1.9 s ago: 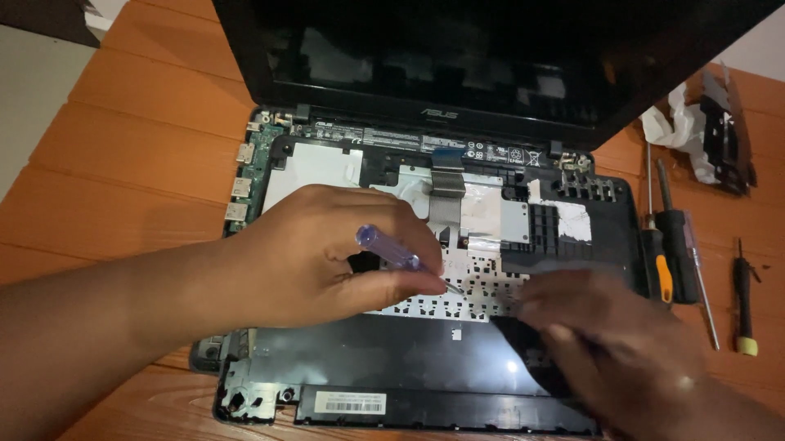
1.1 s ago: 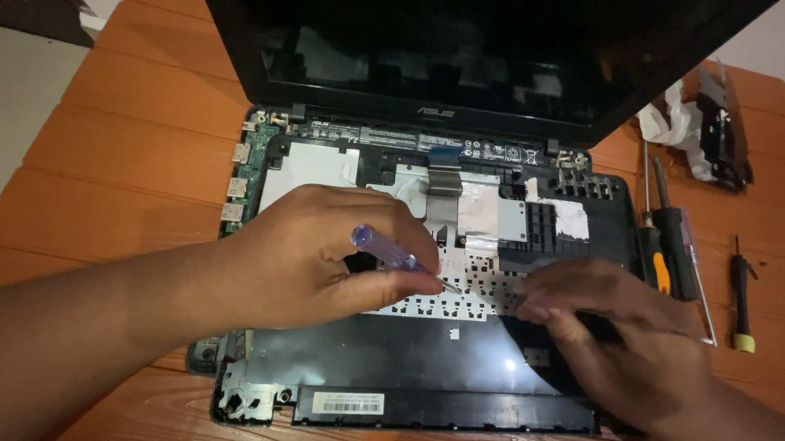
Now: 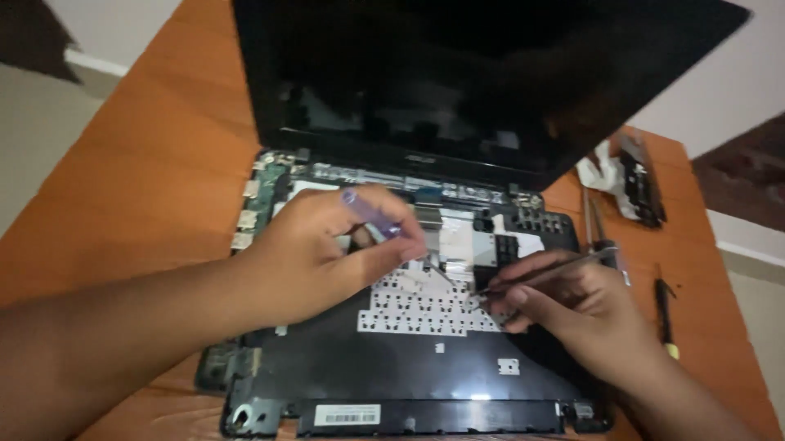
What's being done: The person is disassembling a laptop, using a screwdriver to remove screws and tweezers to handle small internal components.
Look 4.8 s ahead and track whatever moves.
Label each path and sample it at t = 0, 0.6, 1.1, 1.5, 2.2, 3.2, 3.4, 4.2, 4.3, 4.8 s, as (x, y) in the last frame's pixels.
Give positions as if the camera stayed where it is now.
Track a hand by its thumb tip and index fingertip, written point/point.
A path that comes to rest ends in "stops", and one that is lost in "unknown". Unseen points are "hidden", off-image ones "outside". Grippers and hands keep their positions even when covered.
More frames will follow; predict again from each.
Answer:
purple-handled screwdriver: (389, 229) (402, 244) (408, 285) (409, 279) (406, 264) (405, 270) (407, 271) (403, 274) (402, 261) (403, 237)
metal tweezers: (547, 273) (565, 260) (550, 252) (557, 257) (557, 262) (557, 268) (559, 269) stops
left hand: (421, 248)/(420, 245) (421, 260)/(442, 246) (426, 305)/(444, 291) (425, 312)/(436, 291) (427, 295)/(431, 282) (425, 299)/(430, 286) (428, 303)/(432, 288) (419, 301)/(426, 295) (419, 290)/(423, 281) (418, 256)/(432, 247)
right hand: (511, 289)/(500, 312) (537, 273)/(523, 223) (533, 275)/(526, 228) (536, 273)/(533, 259) (531, 283)/(522, 272) (523, 295)/(518, 281) (524, 293)/(517, 282) (531, 291)/(523, 280) stops

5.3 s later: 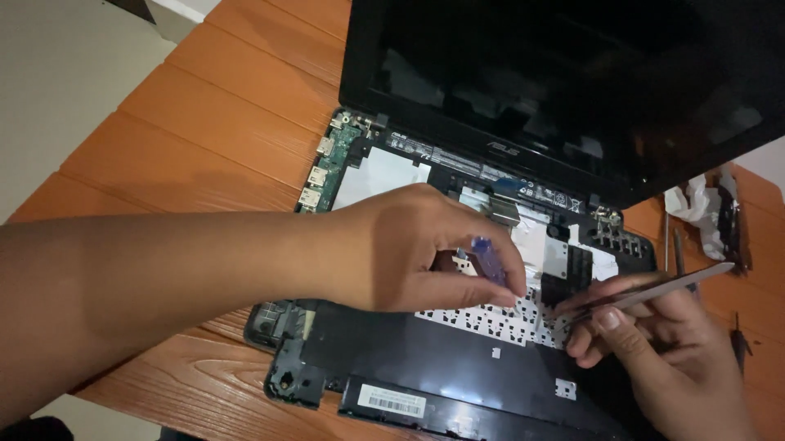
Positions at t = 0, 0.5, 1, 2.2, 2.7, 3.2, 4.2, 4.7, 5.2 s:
purple-handled screwdriver: (495, 271) (494, 255) stops
metal tweezers: (644, 295) (640, 296) (637, 295) (663, 352) (605, 382) (594, 382) (627, 390) (597, 387) (652, 366)
left hand: (505, 304)/(517, 297) (507, 289)/(513, 278) (511, 289)/(510, 286) (508, 291)/(514, 283) stops
right hand: (601, 309)/(591, 295) (597, 311)/(587, 295) (596, 313)/(584, 295) (588, 335)/(580, 331) (568, 374)/(576, 350) (566, 374)/(560, 348) (576, 384)/(572, 335) (574, 389)/(559, 352) (581, 347)/(584, 329)

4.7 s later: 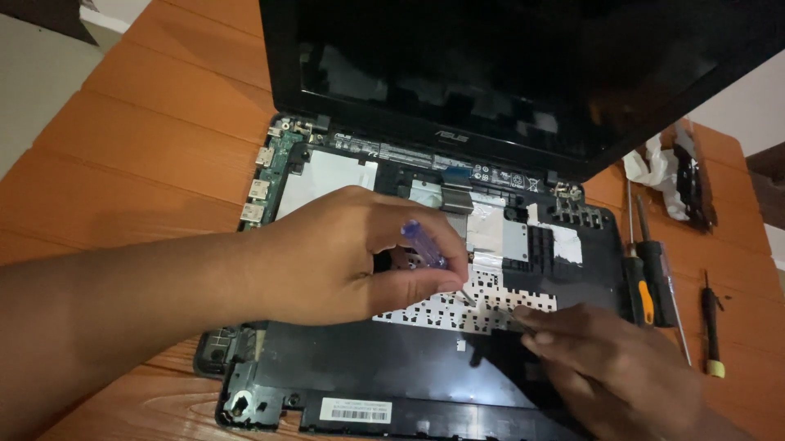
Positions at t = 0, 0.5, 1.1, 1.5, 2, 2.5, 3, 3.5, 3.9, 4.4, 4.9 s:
purple-handled screwdriver: (433, 255) (433, 256) (432, 260) (431, 258) (428, 248) (427, 242) (428, 244) (429, 245) (428, 245) (429, 245) (424, 237)
metal tweezers: (574, 364) (615, 341) (605, 362) (600, 365) (616, 348) (615, 348) (635, 340) (643, 316) (629, 358) (624, 362) (632, 341)
left hand: (452, 289)/(463, 275) (450, 292)/(463, 276) (448, 293)/(461, 278) (449, 291)/(462, 276) (450, 279)/(457, 268) (450, 273)/(455, 265) (452, 274)/(457, 265) (453, 273)/(457, 269) (455, 273)/(457, 270) (454, 272)/(458, 271) (444, 265)/(456, 260)
right hand: (553, 369)/(534, 334) (546, 329)/(549, 310) (547, 352)/(544, 335) (551, 357)/(541, 339) (553, 334)/(555, 313) (547, 336)/(552, 317) (564, 326)/(568, 303) (580, 313)/(587, 291) (565, 330)/(567, 315) (566, 330)/(568, 313) (570, 322)/(577, 282)

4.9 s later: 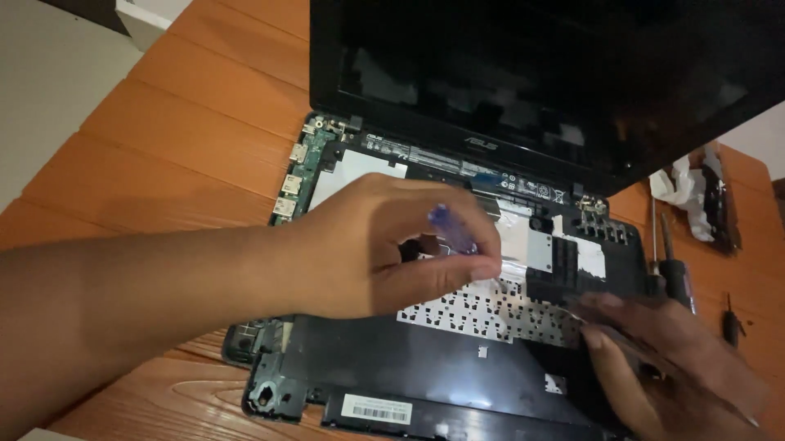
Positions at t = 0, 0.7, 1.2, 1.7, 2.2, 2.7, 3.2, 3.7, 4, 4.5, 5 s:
purple-handled screwdriver: (464, 241) (456, 219) (466, 258) (467, 292) (467, 309) (465, 305) (464, 305) (463, 316) (464, 310) (466, 258) (461, 220)
metal tweezers: (656, 359) (658, 349) (673, 379) (605, 378) (585, 382) (580, 382) (576, 387) (574, 387) (577, 386) (579, 390) (635, 307)
left hand: (484, 270)/(492, 265) (479, 243)/(494, 237) (488, 283)/(502, 276) (487, 319)/(492, 319) (480, 337)/(493, 327) (481, 332)/(491, 324) (482, 328)/(489, 328) (481, 348)/(490, 340) (483, 338)/(489, 335) (488, 283)/(489, 281) (488, 237)/(494, 238)
right hand: (591, 336)/(600, 296) (598, 327)/(605, 287) (635, 378)/(610, 344) (567, 367)/(551, 342) (541, 372)/(548, 352) (551, 376)/(546, 361) (548, 383)/(550, 371) (544, 379)/(547, 367) (546, 382)/(551, 370) (549, 380)/(544, 372) (579, 318)/(579, 300)

